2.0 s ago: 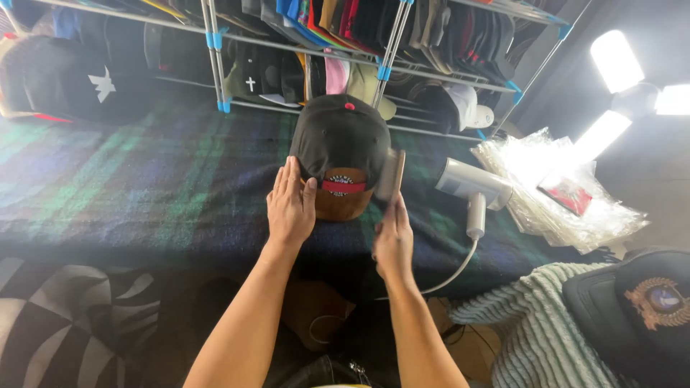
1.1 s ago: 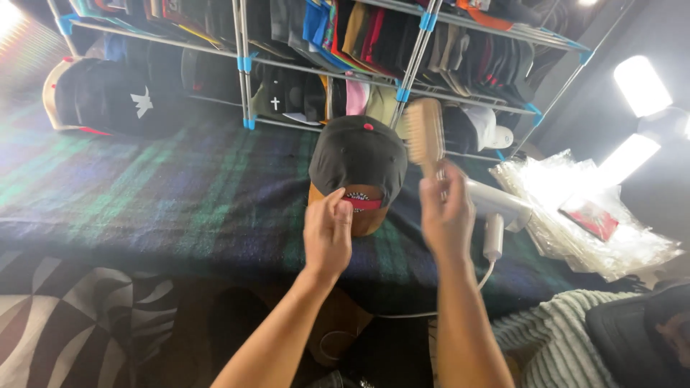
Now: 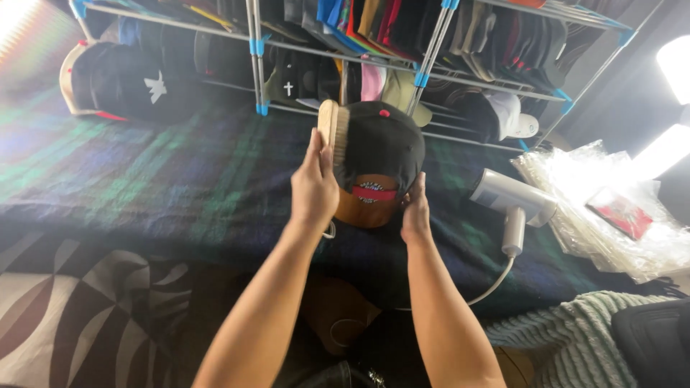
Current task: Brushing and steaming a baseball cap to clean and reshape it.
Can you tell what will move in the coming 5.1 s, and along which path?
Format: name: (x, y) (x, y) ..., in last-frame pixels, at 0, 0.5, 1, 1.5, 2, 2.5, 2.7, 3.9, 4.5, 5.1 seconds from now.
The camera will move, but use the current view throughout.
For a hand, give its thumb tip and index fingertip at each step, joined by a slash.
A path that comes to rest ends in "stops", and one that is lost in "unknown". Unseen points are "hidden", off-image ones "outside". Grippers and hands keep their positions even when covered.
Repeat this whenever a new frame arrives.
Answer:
wooden brush: (330, 149) (308, 195) (357, 110) (388, 191) (390, 126) (425, 199) (464, 194) (470, 220) stops
white handheld steamer: (514, 202) (514, 202) (514, 202) (514, 202) (514, 202) (514, 202) (514, 202) (514, 202) (514, 202) (416, 164)
left hand: (325, 151)/(314, 130) (303, 182)/(306, 182) (348, 135)/(335, 110) (394, 205)/(373, 188) (356, 170)/(333, 142) (334, 179)/(324, 154) (324, 177)/(322, 166) (323, 176)/(329, 171) (317, 177)/(320, 174) (420, 212)/(393, 182)
right hand: (421, 171)/(404, 166) (421, 174)/(414, 168) (421, 176)/(406, 171) (445, 215)/(441, 199) (398, 147)/(394, 125) (428, 201)/(424, 195) (474, 205)/(470, 197) (476, 227)/(475, 218) (509, 217)/(510, 225) (389, 238)/(429, 204)

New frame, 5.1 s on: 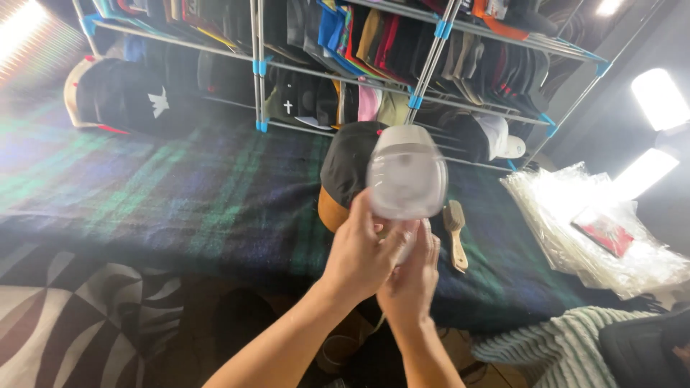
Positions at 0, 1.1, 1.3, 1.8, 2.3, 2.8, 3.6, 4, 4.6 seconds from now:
white handheld steamer: (406, 178) (349, 82) (356, 80) (366, 76) (299, 107) (276, 177) (278, 143) (297, 189) (321, 209)
left hand: (410, 223)/(385, 195) (340, 101)/(326, 86) (331, 93)/(328, 87) (340, 93)/(333, 65) (303, 139)/(283, 138) (286, 202)/(274, 211) (290, 163)/(277, 164) (321, 209)/(301, 215) (347, 228)/(335, 256)
right hand: (380, 249)/(419, 217) (420, 170)/(411, 162) (420, 170)/(413, 166) (421, 171)/(408, 173) (420, 175)/(421, 169) (420, 176)/(425, 169) (420, 179)/(416, 171) (418, 183)/(402, 175) (419, 185)/(406, 177)

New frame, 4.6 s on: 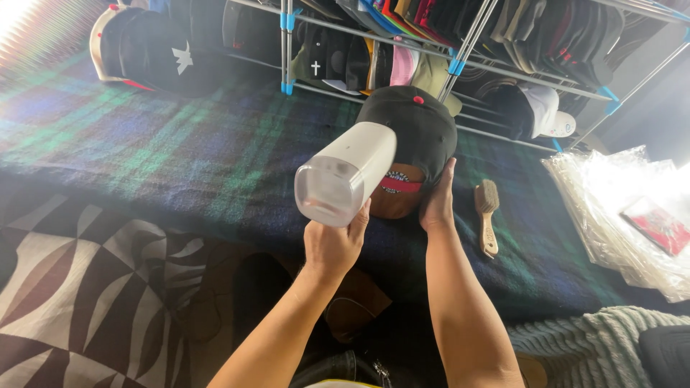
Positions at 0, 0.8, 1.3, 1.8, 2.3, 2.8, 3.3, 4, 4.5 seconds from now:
white handheld steamer: (346, 175) (334, 168) (309, 139) (313, 103) (324, 54) (408, 46) (319, 68) (308, 105) (303, 155)
left hand: (372, 197)/(357, 226) (363, 184)/(343, 191) (330, 164)/(311, 171) (317, 118)/(307, 132) (327, 82)/(310, 66) (379, 40)/(383, 36) (316, 91)/(312, 100) (327, 140)/(304, 142) (320, 177)/(302, 189)
right hand: (454, 156)/(439, 147) (455, 156)/(438, 144) (456, 155)/(434, 145) (463, 148)/(447, 143) (461, 152)/(435, 146) (459, 147)/(433, 143) (459, 144)/(436, 139) (391, 164)/(455, 163) (381, 169)/(450, 163)

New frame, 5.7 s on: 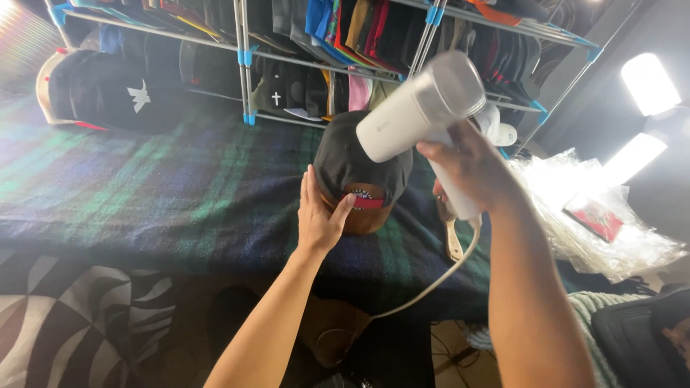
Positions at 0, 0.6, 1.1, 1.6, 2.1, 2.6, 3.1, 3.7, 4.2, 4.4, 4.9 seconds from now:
white handheld steamer: (420, 109) (376, 91) (372, 138) (440, 197) (448, 200) (446, 193) (442, 104) (447, 110) (447, 168) (449, 195) (448, 194)
right hand: (424, 144)/(424, 119) (383, 108)/(404, 108) (379, 182)/(399, 145) (424, 221)/(426, 233) (443, 215)/(440, 221) (452, 201)/(440, 219) (441, 124)/(463, 132) (459, 111)/(463, 143) (451, 172)/(443, 196) (455, 207)/(442, 221) (443, 214)/(443, 218)

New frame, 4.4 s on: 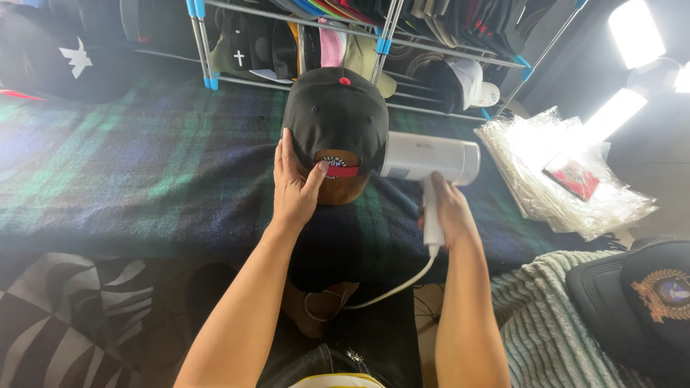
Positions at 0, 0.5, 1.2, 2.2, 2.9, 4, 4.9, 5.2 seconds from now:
white handheld steamer: (430, 161) (429, 160) (423, 159) (428, 122) (428, 66) (430, 166) (421, 142) (421, 179)
right hand: (437, 173)/(424, 188) (424, 180)/(425, 185) (403, 184)/(419, 181) (412, 151)/(430, 156) (440, 69)/(445, 106) (427, 183)/(425, 187) (404, 169)/(421, 170) (408, 200)/(413, 209)

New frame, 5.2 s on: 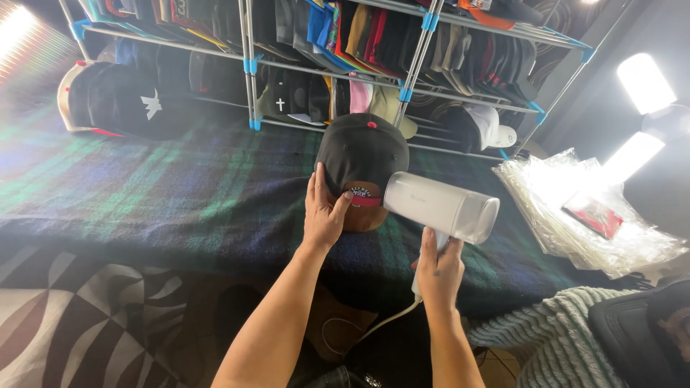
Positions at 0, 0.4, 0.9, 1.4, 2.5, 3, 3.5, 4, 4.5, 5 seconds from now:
white handheld steamer: (441, 209) (444, 216) (449, 186) (457, 194) (429, 95) (445, 147) (452, 180) (441, 213) (449, 206) (377, 174)
left hand: (353, 193)/(319, 161) (350, 193)/(321, 165) (355, 193)/(321, 163) (354, 195)/(320, 163) (354, 194)/(320, 163) (351, 195)/(318, 163) (353, 193)/(319, 162) (348, 193)/(321, 164) (340, 198)/(312, 174) (407, 219)/(400, 191)
right hand: (429, 228)/(434, 238) (437, 237)/(443, 232) (440, 200)/(450, 202) (458, 207)/(455, 212) (430, 110)/(451, 121) (458, 151)/(464, 166) (451, 195)/(446, 202) (439, 231)/(436, 232) (437, 226)/(447, 213) (361, 229)/(383, 200)

